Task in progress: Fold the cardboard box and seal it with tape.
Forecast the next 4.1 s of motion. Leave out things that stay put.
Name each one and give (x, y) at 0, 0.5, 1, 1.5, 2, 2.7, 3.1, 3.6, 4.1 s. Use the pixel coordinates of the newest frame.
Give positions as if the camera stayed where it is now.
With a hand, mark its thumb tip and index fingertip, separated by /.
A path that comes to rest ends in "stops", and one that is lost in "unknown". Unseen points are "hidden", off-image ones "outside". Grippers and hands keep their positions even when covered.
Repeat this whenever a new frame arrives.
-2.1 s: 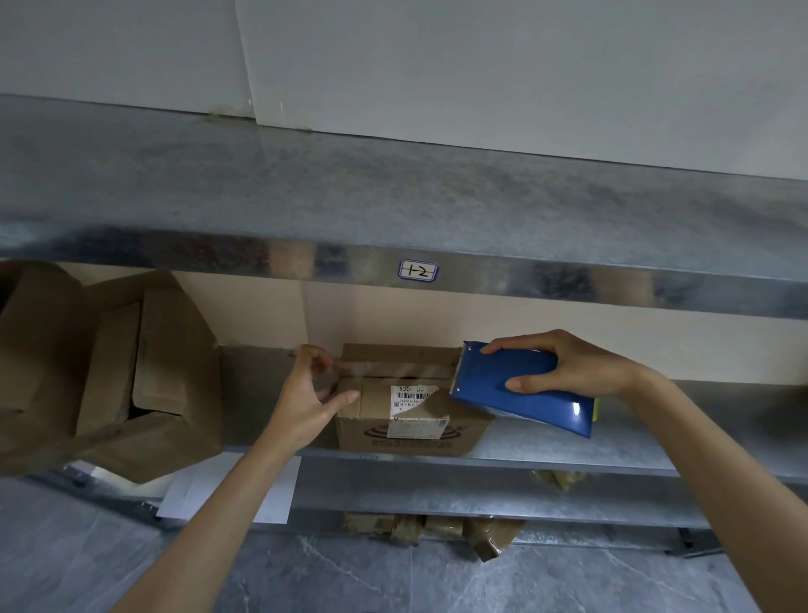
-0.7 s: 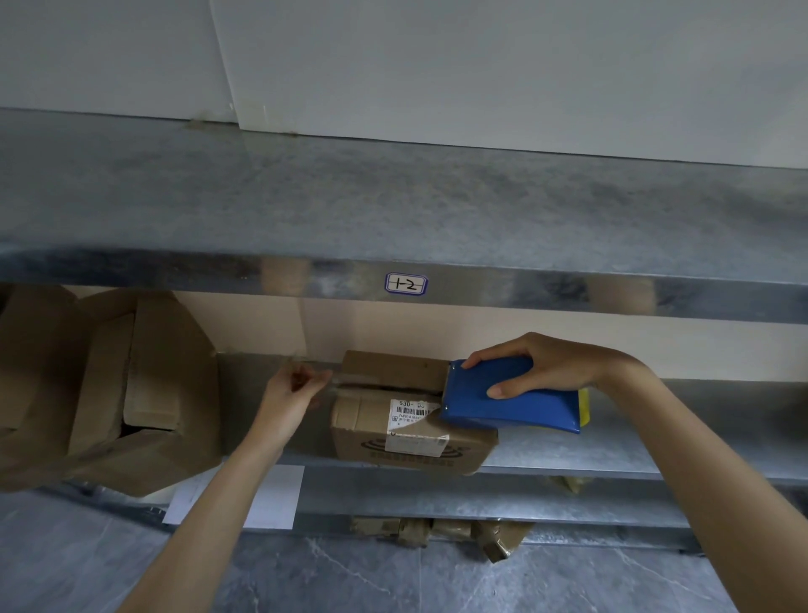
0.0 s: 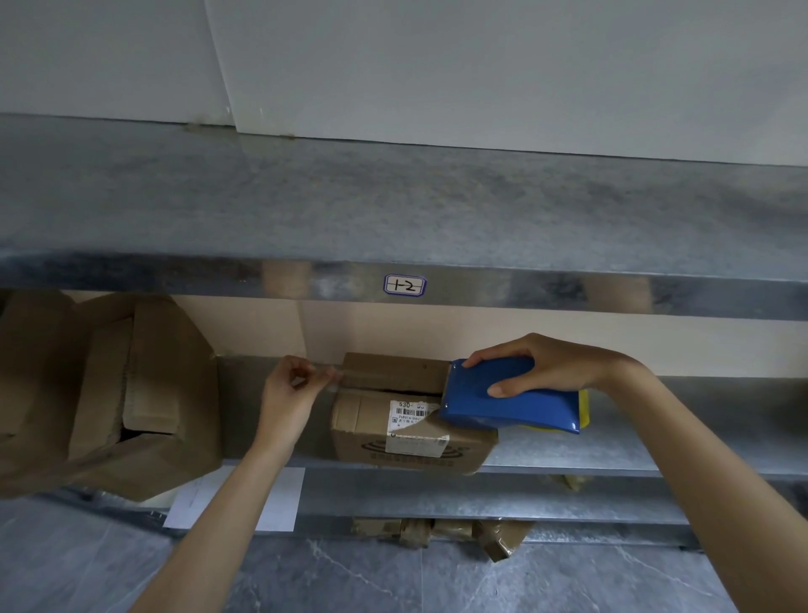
small cardboard box with white label: (409, 412) (409, 412) (409, 412) (409, 412) (410, 417) (414, 424) (417, 425) (426, 426) (429, 423)
blue tape dispenser: (514, 396) (513, 396) (514, 399) (514, 400) (516, 407) (527, 421) (537, 430) (584, 438) (642, 448)
left hand: (333, 371)/(318, 375) (335, 383)/(321, 387) (332, 388)/(322, 371) (336, 378)/(326, 368) (396, 448)/(391, 352) (398, 467)/(391, 366) stops
right hand: (487, 388)/(463, 364) (487, 388)/(465, 363) (488, 392)/(465, 365) (488, 392)/(465, 366) (490, 400)/(466, 370) (508, 420)/(477, 384) (521, 430)/(487, 392) (562, 440)/(526, 399) (620, 448)/(580, 403)

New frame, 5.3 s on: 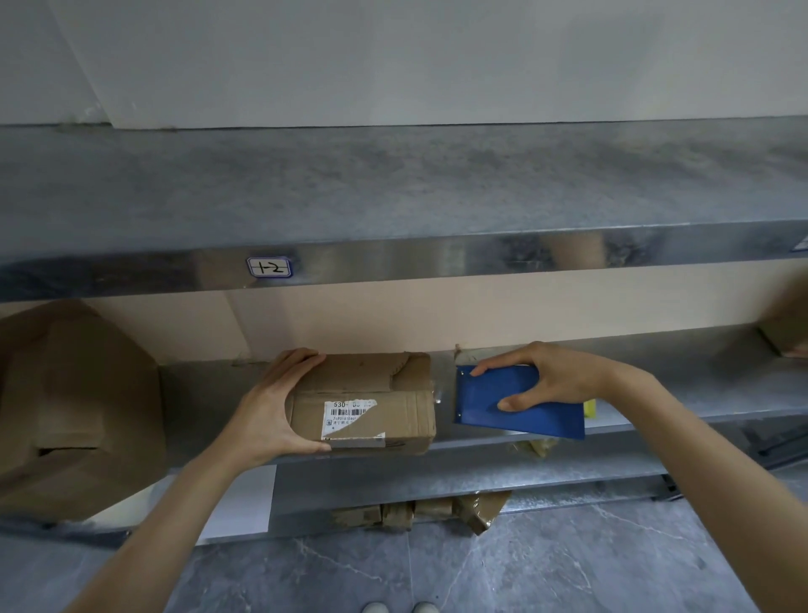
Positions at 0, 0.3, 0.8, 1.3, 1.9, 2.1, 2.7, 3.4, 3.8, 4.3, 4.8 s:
small cardboard box with white label: (360, 403) (360, 404) (358, 404) (348, 397) (327, 396) (327, 397) (320, 405) (312, 404) stops
blue tape dispenser: (521, 401) (498, 399) (480, 387) (469, 385) (447, 377) stops
left hand: (330, 451)/(325, 353) (333, 455)/(325, 356) (337, 447)/(326, 350) (329, 439)/(315, 344) (311, 440)/(296, 351) (311, 440)/(294, 350) (314, 455)/(288, 359) (299, 399)/(252, 357) (296, 395)/(254, 358) (282, 400)/(249, 360) (273, 397)/(251, 362)
right hand: (495, 402)/(473, 374) (464, 401)/(443, 374) (445, 394)/(427, 371) (452, 381)/(443, 345) (434, 390)/(434, 339) (431, 380)/(441, 329) (350, 372)/(366, 331) (333, 392)/(364, 336) (332, 386)/(367, 328) (339, 393)/(372, 331) (341, 392)/(370, 334)

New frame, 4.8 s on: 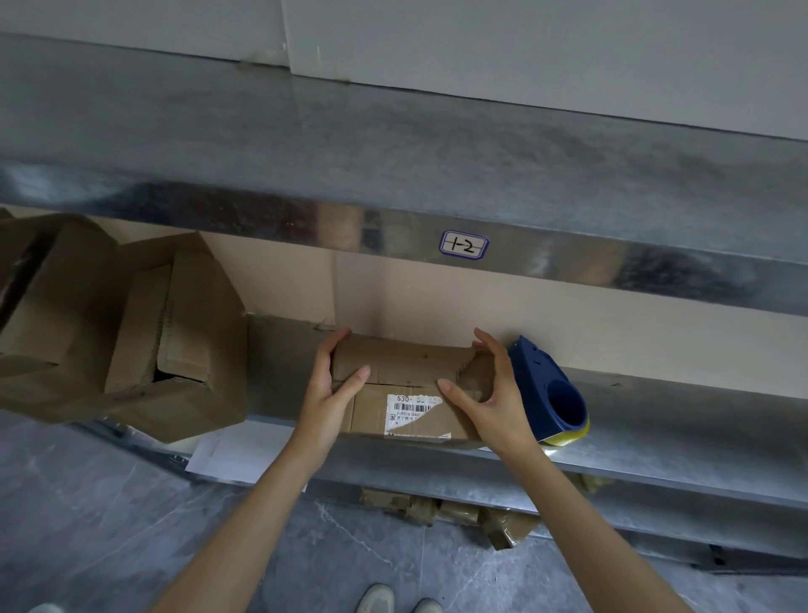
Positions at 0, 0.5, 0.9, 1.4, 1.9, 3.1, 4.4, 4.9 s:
small cardboard box with white label: (412, 391) (413, 391) (413, 389) (412, 390) (416, 387) (414, 388) (395, 394) (384, 390)
left hand: (367, 372)/(351, 332) (358, 361)/(348, 331) (354, 357)/(351, 332) (392, 371)/(354, 312) (404, 379)/(389, 325) (377, 353)/(368, 324) (360, 386)/(340, 346) (366, 400)/(339, 350)
right hand: (438, 383)/(474, 329) (445, 381)/(484, 327) (445, 377)/(482, 326) (438, 374)/(469, 327) (427, 382)/(430, 332) (459, 348)/(466, 330) (453, 385)/(444, 357) (522, 403)/(531, 359)

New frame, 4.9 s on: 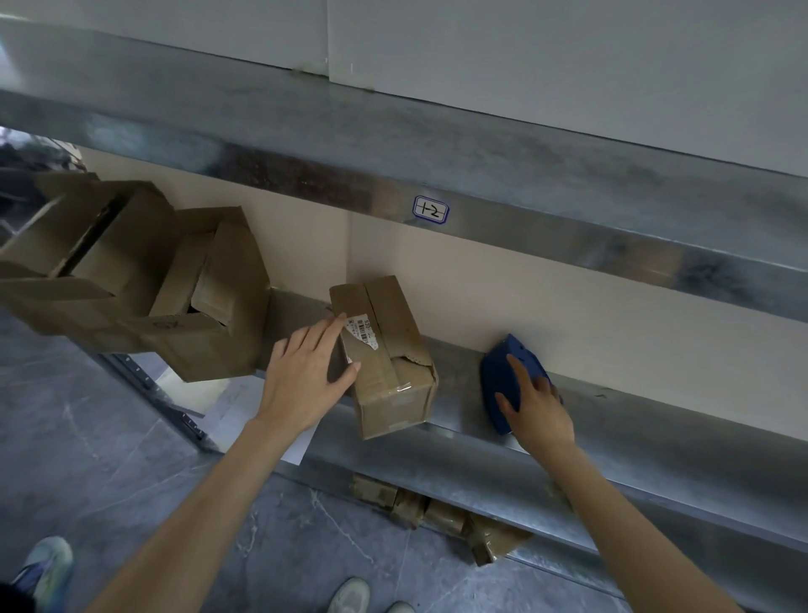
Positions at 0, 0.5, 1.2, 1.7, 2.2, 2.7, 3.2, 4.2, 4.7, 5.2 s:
blue tape dispenser: (516, 386) (518, 385) (474, 349) (416, 363) (386, 421) (376, 443) (378, 446) (448, 464) (448, 459) (450, 454)
left hand: (356, 359)/(340, 315) (356, 366)/(341, 323) (392, 406)/(362, 335) (357, 372)/(356, 337) (347, 355)/(370, 345) (341, 389)/(355, 383) (326, 389)/(343, 387) (342, 398)/(357, 372) (350, 394)/(357, 382) (359, 391)/(357, 374)
right hand: (500, 392)/(515, 354) (501, 396)/(510, 352) (462, 361)/(465, 313) (412, 363)/(405, 332) (380, 436)/(364, 397) (363, 459)/(347, 419) (365, 458)/(348, 421) (431, 473)/(415, 434) (435, 467)/(420, 424) (436, 464)/(420, 423)

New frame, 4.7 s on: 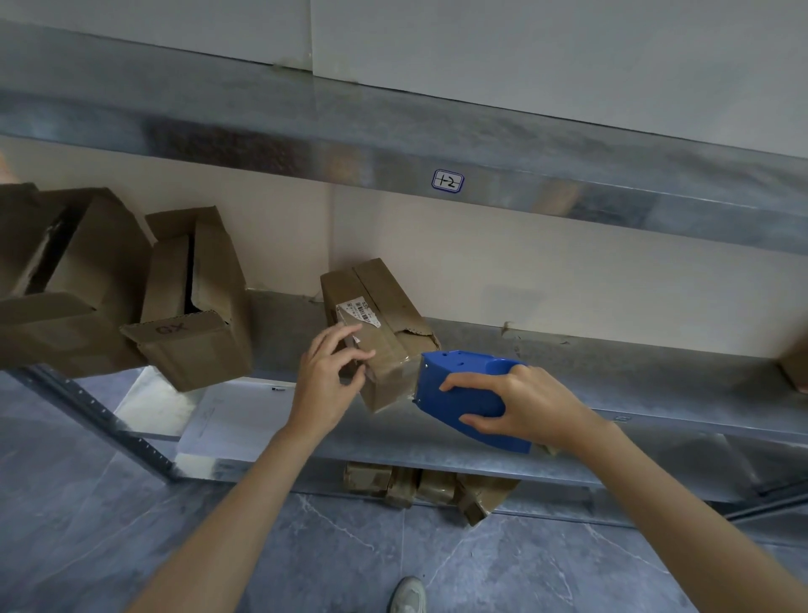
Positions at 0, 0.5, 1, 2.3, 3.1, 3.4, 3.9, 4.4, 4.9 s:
small cardboard box with white label: (379, 334) (382, 329) (384, 325) (385, 322) (400, 320) (396, 319) (392, 314) (386, 306) (387, 310)
blue tape dispenser: (475, 399) (475, 395) (475, 390) (450, 385) (521, 373) (493, 371) (471, 353) (468, 347) (466, 346)
left hand: (364, 370)/(370, 357) (371, 366)/(368, 350) (361, 355)/(364, 349) (369, 384)/(367, 338) (375, 381)/(367, 336) stops
right hand: (463, 410)/(443, 377) (463, 408)/(443, 376) (461, 403)/(442, 371) (443, 401)/(420, 372) (509, 383)/(487, 357) (476, 375)/(462, 347) (443, 359)/(436, 331) (462, 361)/(452, 331) (457, 360)/(456, 314)

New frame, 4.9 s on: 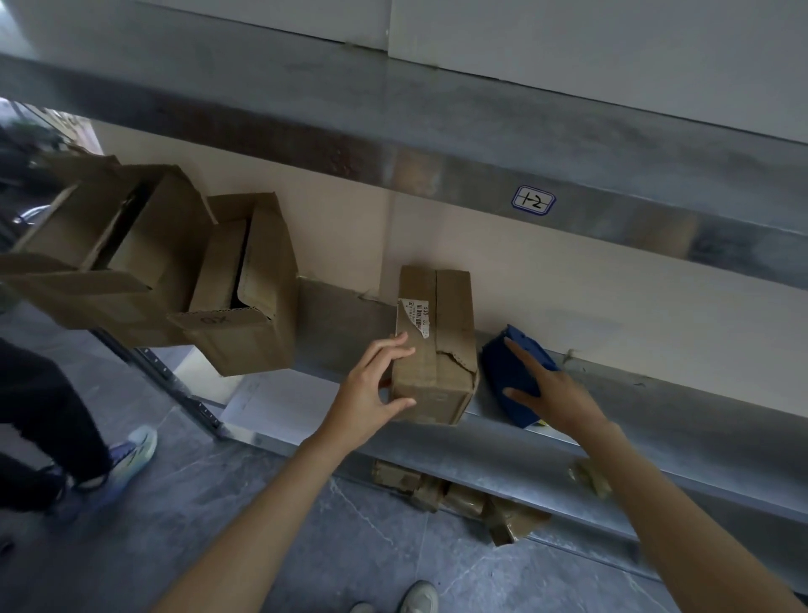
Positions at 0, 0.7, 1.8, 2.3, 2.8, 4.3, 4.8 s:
small cardboard box with white label: (434, 345) (434, 347) (433, 347) (433, 348) (434, 346) (412, 351) (410, 341)
blue tape dispenser: (520, 377) (537, 378) stops
left hand: (416, 401)/(412, 349) (413, 395)/(413, 347) (395, 373)/(413, 349) (392, 370)/(412, 351) (391, 372)/(411, 351) (358, 373)/(348, 348) (390, 384)/(347, 330)
right hand: (508, 388)/(514, 337) (449, 397)/(456, 342) (457, 376)/(460, 346) (471, 380)/(463, 347) (477, 377)/(464, 346) (421, 395)/(411, 365) (426, 378)/(422, 339)

